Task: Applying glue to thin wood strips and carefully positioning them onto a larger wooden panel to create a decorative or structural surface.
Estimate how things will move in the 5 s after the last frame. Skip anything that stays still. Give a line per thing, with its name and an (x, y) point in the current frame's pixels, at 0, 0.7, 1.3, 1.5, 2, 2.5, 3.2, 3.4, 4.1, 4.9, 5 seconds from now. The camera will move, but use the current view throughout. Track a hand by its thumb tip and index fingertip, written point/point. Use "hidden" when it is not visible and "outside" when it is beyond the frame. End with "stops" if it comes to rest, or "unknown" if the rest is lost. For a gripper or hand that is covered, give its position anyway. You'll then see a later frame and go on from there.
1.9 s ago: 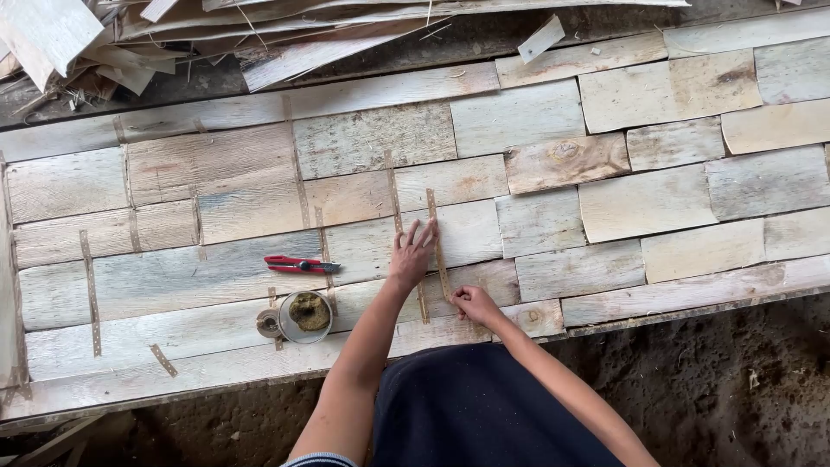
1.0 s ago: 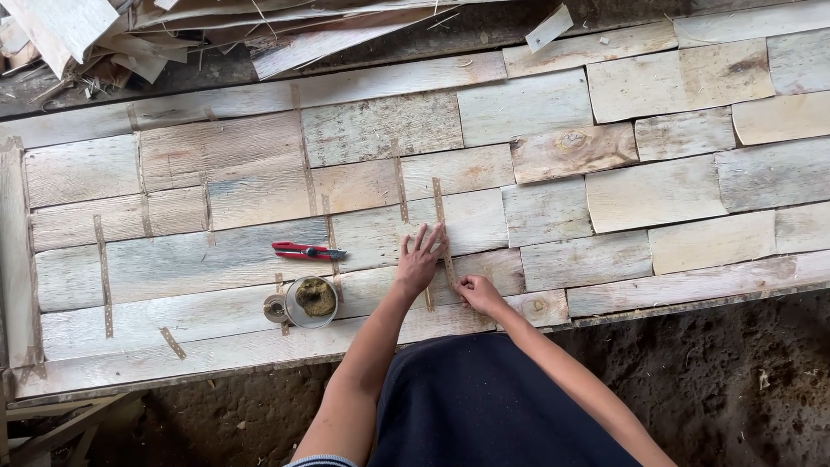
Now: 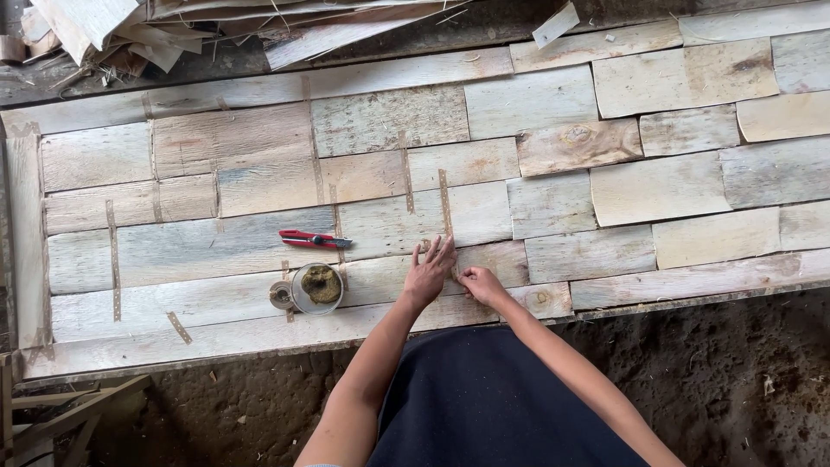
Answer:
left hand: (436, 273)/(456, 256) (438, 292)/(457, 274) (446, 295)/(459, 277) (450, 298)/(458, 284) (448, 295)/(462, 281) (439, 296)/(461, 274) (449, 301)/(461, 280) (450, 300)/(463, 275) (448, 301)/(461, 282) (457, 307)/(461, 282) (454, 304)/(448, 304)
right hand: (457, 277)/(458, 278) (460, 282)/(459, 277) (462, 276)/(451, 259) (450, 264)/(444, 242) (442, 237)/(444, 212) (434, 192)/(439, 165) (438, 231)/(443, 209) (443, 252)/(446, 226) (444, 227)/(436, 207) (444, 264)/(446, 239) (445, 267)/(449, 243)

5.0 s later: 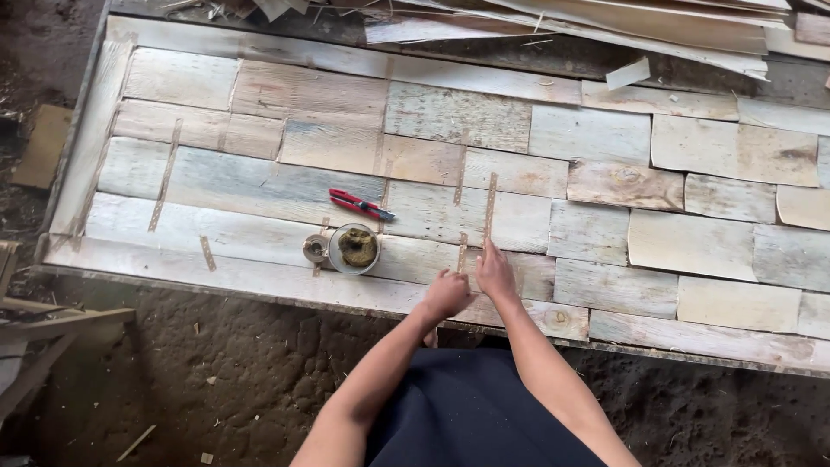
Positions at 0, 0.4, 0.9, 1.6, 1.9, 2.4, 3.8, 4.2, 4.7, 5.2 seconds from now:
roll of brown paper tape: (316, 248) (316, 248) (316, 245) (316, 244) (321, 244) (334, 239) (447, 262) (491, 280) (524, 285) (523, 294)
left hand: (475, 298)/(468, 297) (321, 241)/(321, 238) (326, 257)/(319, 232) (326, 241)/(320, 235) (343, 246)/(324, 237) (348, 249)/(341, 231) (456, 254)/(446, 251) (485, 268)/(489, 257) (502, 268)/(513, 263) (520, 284)/(520, 273)
right hand: (476, 259)/(485, 239) (465, 268)/(467, 270) (465, 274)/(468, 284) (459, 277)/(462, 288) (457, 279)/(461, 288) (466, 285)/(466, 292) (535, 288)/(528, 298) (523, 289)/(514, 281) (528, 302)/(532, 269) (538, 302)/(542, 281)

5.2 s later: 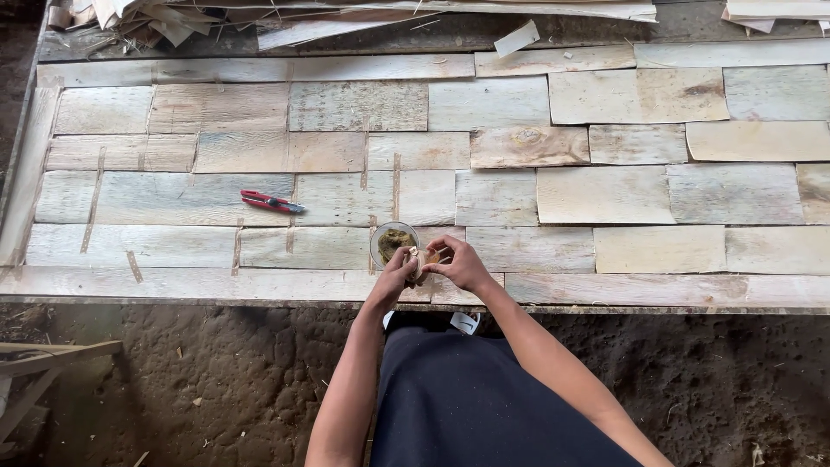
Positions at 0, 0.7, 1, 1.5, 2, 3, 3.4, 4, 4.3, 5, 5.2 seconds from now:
roll of brown paper tape: (414, 265) (422, 287) (420, 283) (424, 286) (422, 290) (423, 292) (426, 293) (425, 293) (425, 293) (418, 279) (414, 272)
short perforated tape strip: hidden (446, 252) (438, 254) (438, 258) (435, 258) (436, 262) (443, 255) (441, 257) (442, 261) (431, 250) (428, 245)
left hand: (417, 258)/(418, 247) (433, 277)/(438, 262) (425, 269)/(431, 262) (428, 279)/(434, 264) (432, 271)/(437, 268) (429, 276)/(437, 268) (433, 278)/(438, 272) (434, 277)/(441, 271) (435, 277)/(445, 271) (420, 265)/(434, 257) (412, 262)/(423, 256)
right hand: (421, 269)/(427, 249) (433, 262)/(438, 240) (435, 256)/(449, 229) (432, 267)/(446, 240) (431, 269)/(441, 243) (440, 254)/(446, 249) (432, 271)/(436, 266) (433, 277)/(434, 262) (433, 276)/(434, 262) (419, 266)/(423, 252) (413, 262)/(419, 249)

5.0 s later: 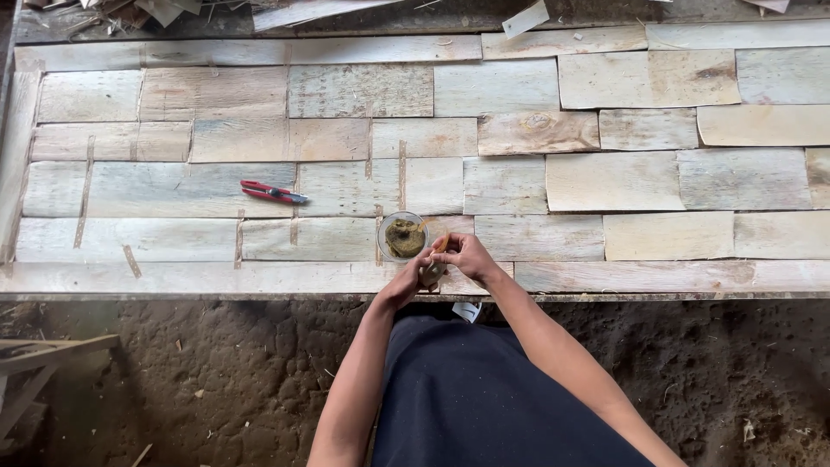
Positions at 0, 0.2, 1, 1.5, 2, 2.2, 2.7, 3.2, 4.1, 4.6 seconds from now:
roll of brown paper tape: (429, 272) (425, 266) (330, 242) stops
short perforated tape strip: (441, 243) (437, 237) (438, 228) (412, 226) (450, 232) (467, 234) (473, 240) (471, 239) (394, 233) (387, 228)
left hand: (431, 258)/(445, 249) (423, 255)/(434, 249) (345, 248)/(342, 228) (408, 202)/(414, 220) (459, 203)/(458, 196) (468, 208)/(469, 203) (469, 210)/(471, 210) (470, 209)/(470, 206) (353, 216)/(347, 205) (399, 262)/(404, 231)
right hand: (428, 259)/(432, 244) (422, 254)/(428, 240) (427, 244)/(432, 235) (402, 247)/(407, 241) (440, 260)/(450, 252) (462, 263)/(468, 257) (474, 267)/(479, 263) (476, 265)/(480, 261) (410, 239)/(412, 237) (409, 238)/(412, 236)

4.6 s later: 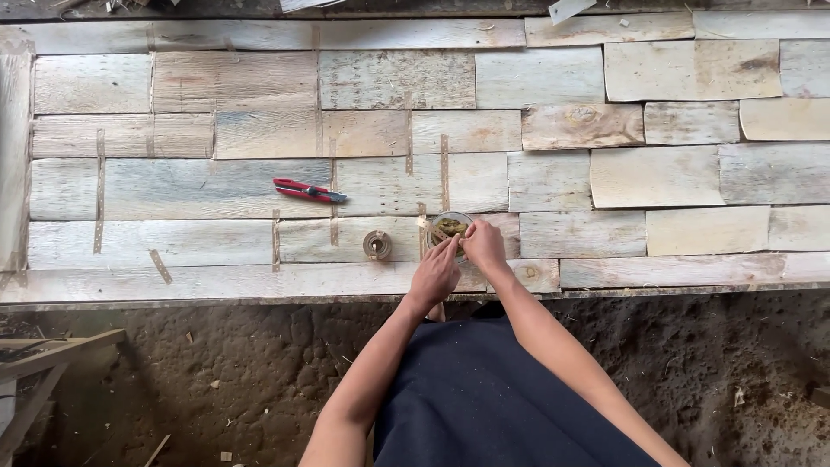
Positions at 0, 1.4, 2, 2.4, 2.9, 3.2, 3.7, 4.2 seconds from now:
clear cup with sponge: (450, 235) (450, 235) (450, 235) (450, 235) (450, 235) (450, 235) (451, 232) (407, 192)
short perforated tape strip: (440, 232) (437, 230) (438, 229) (451, 242) (460, 244) (468, 242) (502, 192) (508, 207)
left hand: (454, 267)/(460, 236) (460, 270)/(462, 226) (454, 266)/(448, 218) (454, 266)/(448, 218) (455, 268)/(451, 219) (455, 268)/(452, 221) (451, 259)/(455, 259) (420, 216)/(422, 214)
right hand: (463, 242)/(466, 240) (464, 239)/(460, 250) (465, 245)/(461, 247) (470, 246)/(468, 246) (478, 246)/(477, 246) (485, 238)/(487, 238) (526, 198)/(524, 199) (538, 195)/(524, 211)

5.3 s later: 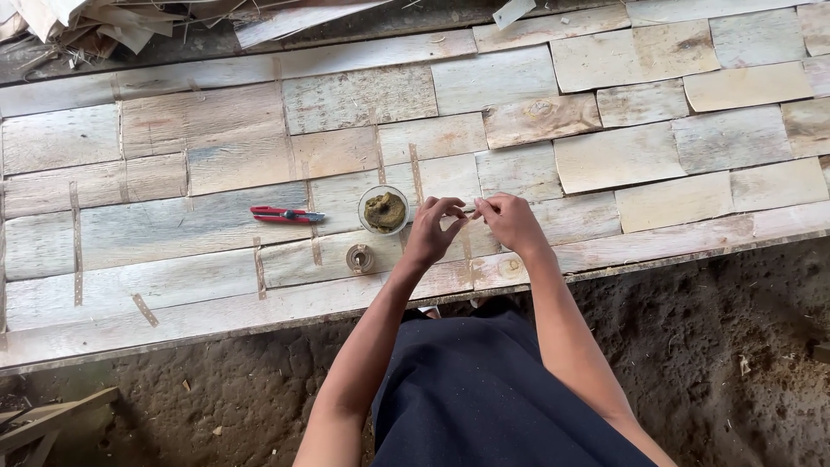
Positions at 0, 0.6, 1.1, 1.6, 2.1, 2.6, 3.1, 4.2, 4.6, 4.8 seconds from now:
short perforated tape strip: (468, 210) (456, 210) (458, 217) (461, 223) (475, 220) (489, 220) (507, 223) (498, 233) stops
left hand: (464, 222)/(464, 206) (456, 210)/(443, 197) (449, 217)/(439, 204) (455, 240)/(456, 218) (466, 236)/(464, 213) (479, 240)/(481, 219) (500, 260)/(489, 233) (506, 261)/(489, 255) stops
right hand: (475, 197)/(478, 218) (464, 212)/(465, 207) (466, 212)/(467, 209) (468, 217)/(469, 213) (482, 214)/(482, 211) (502, 208)/(502, 205) (517, 203)/(516, 197) (497, 210)/(494, 210) stops

